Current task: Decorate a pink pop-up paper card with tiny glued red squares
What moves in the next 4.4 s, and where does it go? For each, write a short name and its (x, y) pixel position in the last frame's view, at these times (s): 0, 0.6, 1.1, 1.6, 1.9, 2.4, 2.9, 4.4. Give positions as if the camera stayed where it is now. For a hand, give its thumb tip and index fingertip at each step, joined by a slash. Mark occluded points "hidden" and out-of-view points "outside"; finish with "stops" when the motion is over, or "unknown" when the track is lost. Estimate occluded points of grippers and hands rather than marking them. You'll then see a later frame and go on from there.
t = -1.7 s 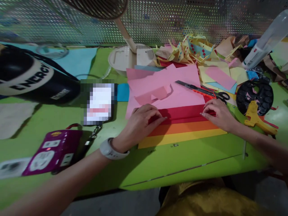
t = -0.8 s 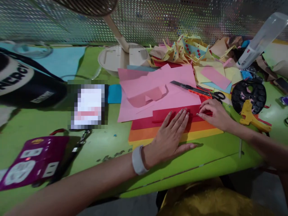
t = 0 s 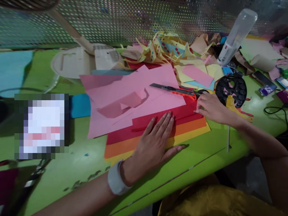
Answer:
left hand: (183, 148)/(177, 118) (183, 148)/(177, 118) (183, 147)/(177, 118) (183, 146)/(173, 116) (180, 142)/(172, 116) (179, 142)/(173, 116) (177, 142)/(173, 119) (177, 146)/(172, 119)
right hand: (196, 110)/(199, 111) (178, 144)/(175, 117) (178, 144)/(176, 117) (180, 141)/(175, 116) (182, 138)/(177, 117) (181, 138)/(177, 116) (183, 137)/(176, 118) (186, 136)/(188, 114)

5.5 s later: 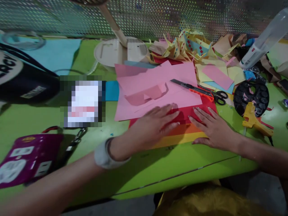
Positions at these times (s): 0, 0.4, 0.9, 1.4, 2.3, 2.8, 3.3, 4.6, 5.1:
folded red paper strip: (179, 116) (182, 116) (181, 116) (182, 115) stops
left hand: (176, 124)/(180, 113) (179, 116)/(179, 118) (180, 115)/(179, 119) (169, 118)/(165, 122) (159, 114)/(156, 117) (209, 143)/(194, 108) (210, 144)/(189, 111) unknown
right hand: (192, 143)/(189, 118) (192, 141)/(190, 117) (191, 140)/(189, 117) (192, 139)/(190, 116) (191, 137)/(190, 114) (197, 133)/(193, 117) (196, 131)/(192, 115) (193, 134)/(191, 114) (191, 135)/(191, 114)

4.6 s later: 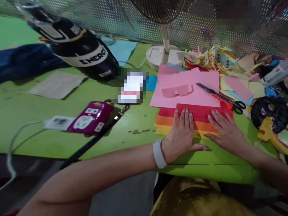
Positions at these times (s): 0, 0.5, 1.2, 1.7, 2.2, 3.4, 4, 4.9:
right hand: (206, 134)/(207, 116) (205, 134)/(207, 116) (203, 136)/(205, 118) (204, 135)/(207, 116) (204, 135)/(206, 117) (203, 112)/(207, 118) (209, 115)/(210, 119) (202, 126)/(207, 112)

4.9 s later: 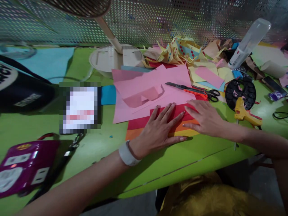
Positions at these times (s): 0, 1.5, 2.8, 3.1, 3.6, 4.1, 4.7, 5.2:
folded red paper strip: (176, 115) (176, 114) (178, 113) (178, 114) (176, 114) (165, 115) (156, 114) (157, 114)
left hand: (184, 139)/(184, 113) (183, 138)/(184, 113) (200, 116)/(187, 124) (199, 116)/(185, 124) (157, 124)/(140, 137) (160, 112)/(159, 116) (184, 137)/(179, 109) (183, 137)/(182, 109)
right hand: (183, 125)/(185, 109) (195, 131)/(193, 110) (197, 131)/(197, 112) (197, 130)/(197, 112) (198, 130)/(197, 112) (196, 129)/(196, 111) (186, 127)/(187, 109) (186, 96)/(186, 88)

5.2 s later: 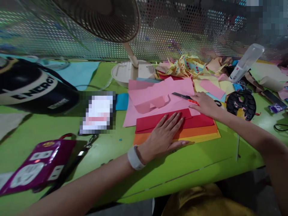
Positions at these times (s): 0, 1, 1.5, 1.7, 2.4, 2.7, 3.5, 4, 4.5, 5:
orange utility knife: (191, 100) (208, 116) (209, 117) (209, 117) (209, 114) (208, 115) (207, 119) (207, 120) (206, 121) (205, 122)
right hand: (190, 105)/(190, 98) (212, 118)/(206, 114) (213, 119)/(207, 117) (212, 120)/(208, 116) (217, 117)/(208, 112) (216, 118)/(208, 114) (216, 120)/(207, 118) (216, 122)/(206, 119) (216, 123)/(205, 120) (214, 125)/(202, 121)

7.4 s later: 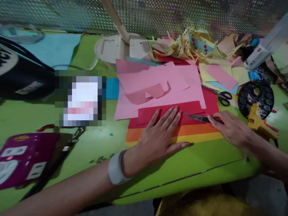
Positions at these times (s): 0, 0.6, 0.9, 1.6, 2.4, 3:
orange utility knife: (207, 119) (206, 114) (205, 114) (206, 116) (201, 116) (198, 119)
left hand: (188, 145)/(184, 111) (193, 142)/(189, 109) (193, 143)/(188, 109) (181, 146)/(179, 113) stops
right hand: (217, 123)/(206, 117) (217, 119)/(206, 112) (218, 119)/(205, 112) (219, 120)/(206, 114) (215, 120)/(201, 115) (209, 121)/(198, 116)

